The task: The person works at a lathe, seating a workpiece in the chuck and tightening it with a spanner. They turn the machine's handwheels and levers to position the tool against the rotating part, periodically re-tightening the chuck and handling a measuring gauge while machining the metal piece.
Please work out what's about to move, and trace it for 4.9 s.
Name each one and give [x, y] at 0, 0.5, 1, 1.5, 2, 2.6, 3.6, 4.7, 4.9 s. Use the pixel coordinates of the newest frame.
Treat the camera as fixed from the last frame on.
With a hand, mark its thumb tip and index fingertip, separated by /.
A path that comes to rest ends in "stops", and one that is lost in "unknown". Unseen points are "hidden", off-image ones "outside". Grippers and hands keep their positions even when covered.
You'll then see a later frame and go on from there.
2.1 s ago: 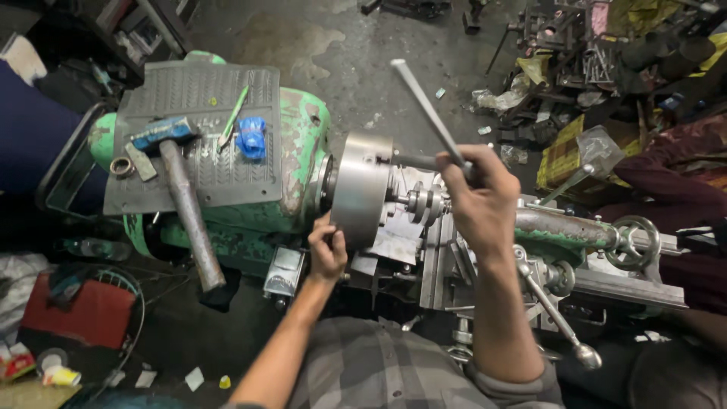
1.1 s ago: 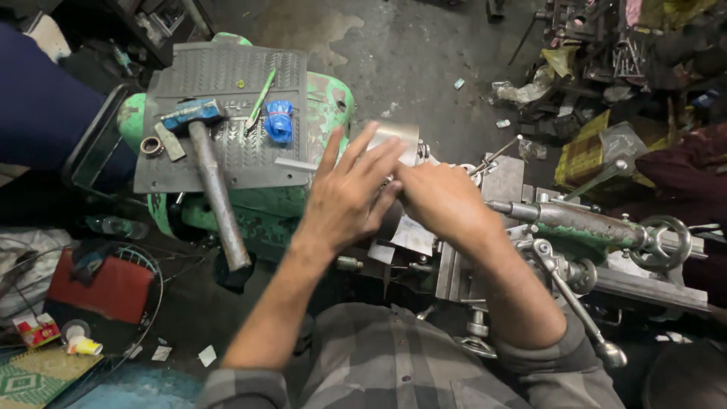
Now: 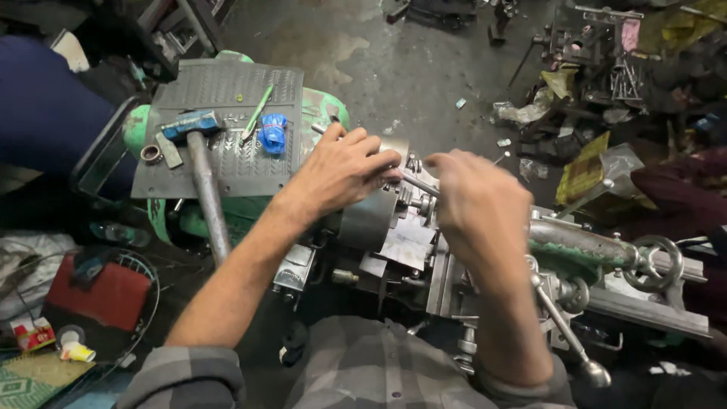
T-handle steel chuck key: [389, 168] [396, 166] [387, 185] [369, 306] [389, 229] [344, 265] [352, 267] [609, 322] [611, 321]
round steel lathe chuck: [373, 199] [373, 199] [375, 191] [372, 190] [376, 186] [357, 166] [359, 165] [373, 188] [373, 188]
small steel crankshaft workpiece: [423, 201] [423, 201] [423, 201] [423, 201] [432, 199] [387, 172] hidden [436, 209] [436, 209]
left hand: [396, 179]/[394, 160] [404, 173]/[395, 159] [379, 208]/[384, 190] [358, 307]/[361, 305] [354, 225]/[352, 215] [234, 275]/[262, 253] [278, 253]/[291, 265] [308, 278]/[281, 244] [311, 278]/[284, 252]
right hand: [456, 167]/[443, 178] [506, 179]/[476, 179] [415, 205]/[412, 201] [384, 318]/[365, 294] [403, 242]/[384, 224] [373, 284]/[352, 264] [388, 299]/[367, 285] [592, 320]/[603, 343] [588, 311]/[601, 331]

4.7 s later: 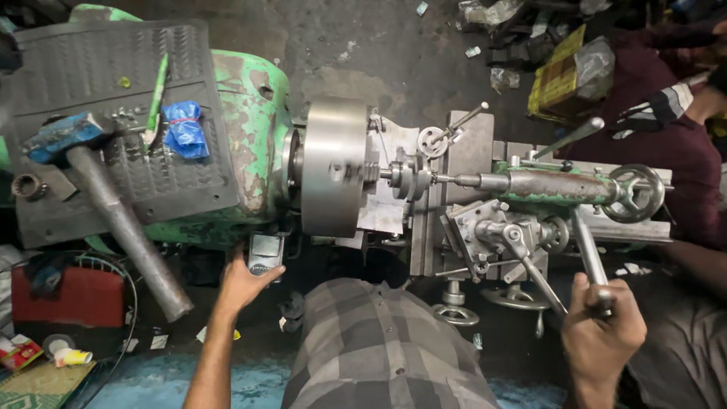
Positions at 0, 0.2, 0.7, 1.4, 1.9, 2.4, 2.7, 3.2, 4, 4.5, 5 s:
T-handle steel chuck key: [598, 286] [601, 289] [449, 309] [323, 292] [295, 266] hidden hidden hidden hidden hidden hidden
left hand: [281, 268]/[242, 236] [285, 268]/[249, 242] [341, 284]/[347, 270] [324, 297]/[326, 290] [296, 271]/[292, 271] [298, 256]/[291, 261] [299, 260]/[287, 259] [347, 273]/[346, 265] [400, 182]/[388, 141] [395, 181]/[383, 147] [397, 184]/[387, 154]
right hand: [580, 285]/[591, 309] [577, 280]/[590, 300] [456, 313]/[439, 296] [681, 267]/[705, 254] [666, 180]/[656, 184] [625, 147]/[645, 157] [669, 190]/[682, 186] [657, 168]/[656, 166] [380, 145]/[394, 146] [376, 165]/[377, 164] [377, 165]/[381, 167]

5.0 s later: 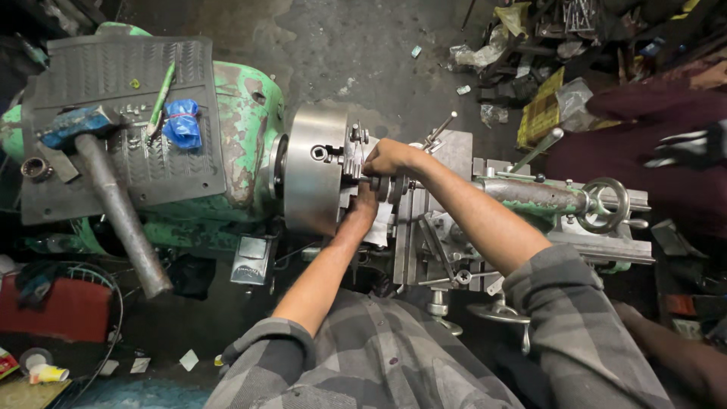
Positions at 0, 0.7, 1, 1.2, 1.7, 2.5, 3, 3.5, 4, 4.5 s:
left hand: [379, 193]/[371, 165] [380, 196]/[374, 172] [378, 202]/[373, 179] [377, 227]/[378, 201] [369, 216]/[369, 200] [371, 201]/[370, 190] [372, 197]/[370, 188] [362, 270]/[362, 269] [342, 238]/[334, 223] [339, 241]/[337, 227]
right hand: [358, 170]/[363, 173] [359, 171]/[363, 172] [362, 141]/[380, 152] [364, 118]/[379, 123] [361, 118]/[362, 136] [352, 116]/[357, 144] [355, 114]/[362, 142] [475, 186]/[455, 179] [531, 197]/[532, 184] [526, 193]/[525, 179]

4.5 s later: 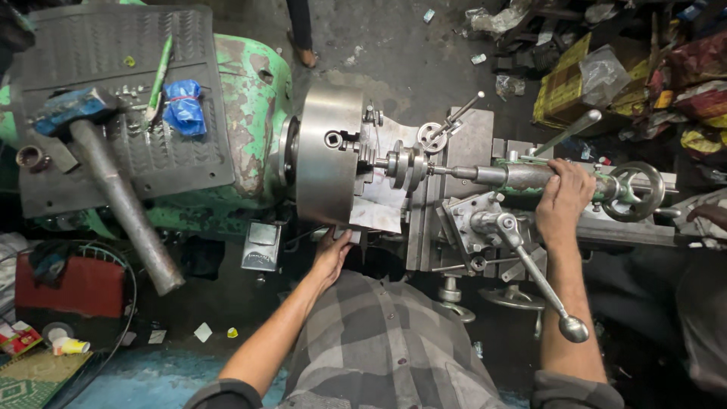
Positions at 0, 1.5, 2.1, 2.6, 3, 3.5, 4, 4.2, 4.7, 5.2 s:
T-handle steel chuck key: hidden hidden hidden hidden hidden [338, 264] [385, 299] [387, 299] [396, 290] [432, 264]
left hand: [352, 226]/[348, 212] [261, 247]/[246, 238] [277, 257]/[246, 238] [316, 248]/[306, 229] [293, 228]/[286, 217] [339, 272]/[337, 262] [338, 187]/[332, 166] [323, 123]/[294, 95] [319, 210]/[298, 209] [303, 165]/[289, 157]
right hand: [553, 179]/[552, 164] [554, 177]/[551, 164] [554, 175]/[550, 164] [552, 176]/[550, 164] [547, 195]/[543, 177] [403, 285]/[392, 267] [366, 307]/[369, 299] [372, 307]/[374, 299] [382, 298]/[383, 287] [419, 263]/[418, 258]

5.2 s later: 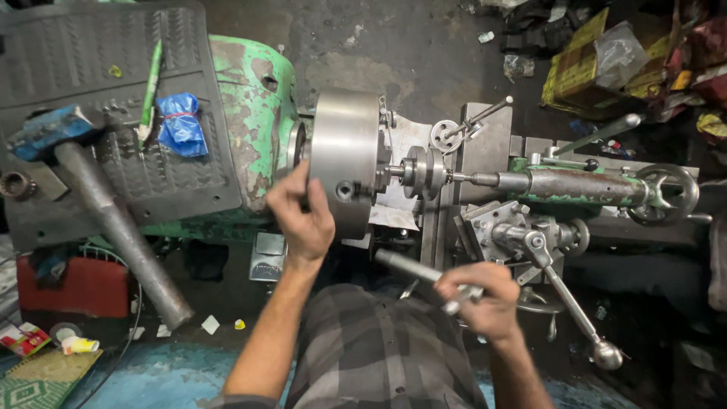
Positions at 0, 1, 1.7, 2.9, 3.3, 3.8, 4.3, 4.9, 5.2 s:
T-handle steel chuck key: [457, 289] [354, 174] [353, 176] [327, 148] [368, 151] [356, 180] [361, 182] [349, 286] [346, 307]
round steel lathe chuck: [344, 164] [346, 161] [354, 181] [354, 181] [358, 190] [378, 193] [372, 195] [359, 187] [357, 192]
small steel crankshaft workpiece: [423, 173] hidden [421, 170] [421, 170] [426, 170] [435, 178] [434, 183] stops
spoked tailstock handwheel: [662, 195] [662, 195] [662, 195] [662, 195] [662, 195] [666, 194] [658, 179] [670, 188] [664, 192]
left hand: [316, 183]/[300, 175] [317, 228]/[305, 199] [374, 189]/[352, 152] [351, 114]/[339, 111] [379, 152]/[377, 129] [392, 177]/[393, 154] [384, 193]/[388, 172] [365, 288]/[373, 277] [359, 297]/[355, 273]
right hand: [443, 287]/[442, 281] [341, 196]/[367, 187] [470, 107]/[449, 122] [531, 280]/[542, 260] [671, 336]/[726, 323] [690, 204]/[694, 191] [660, 135]/[676, 130] [681, 187]/[718, 174] [619, 173]/[630, 160]

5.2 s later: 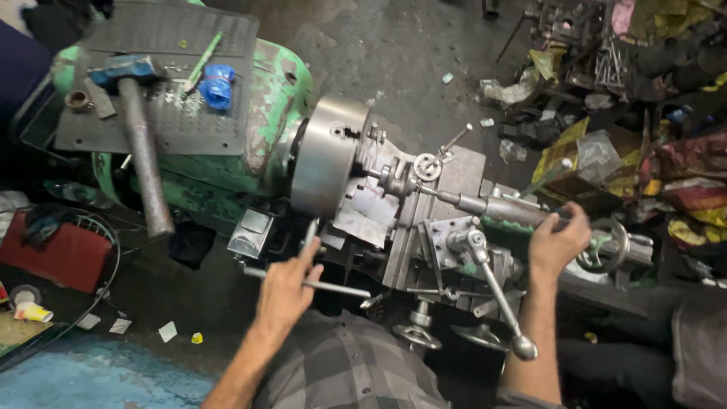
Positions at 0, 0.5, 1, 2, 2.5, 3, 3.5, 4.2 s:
T-handle steel chuck key: [302, 277] [279, 183] [342, 51] [289, 242] [309, 248] [329, 292] [592, 355] [548, 337]
round steel lathe chuck: [329, 157] [329, 157] [328, 159] [321, 143] [334, 158] stops
left hand: [317, 273]/[317, 248] [313, 168]/[290, 185] [360, 56]/[348, 50] [220, 219]/[222, 224] [244, 224]/[248, 226] [245, 232]/[254, 214] [253, 238]/[232, 225] [300, 242]/[288, 221]
right hand: [560, 216]/[569, 206] [549, 210]/[551, 201] [577, 230]/[587, 217] [325, 286]/[294, 250] [326, 297]/[309, 272] [338, 309]/[332, 285] [568, 342]/[578, 355] [528, 325]/[536, 342]

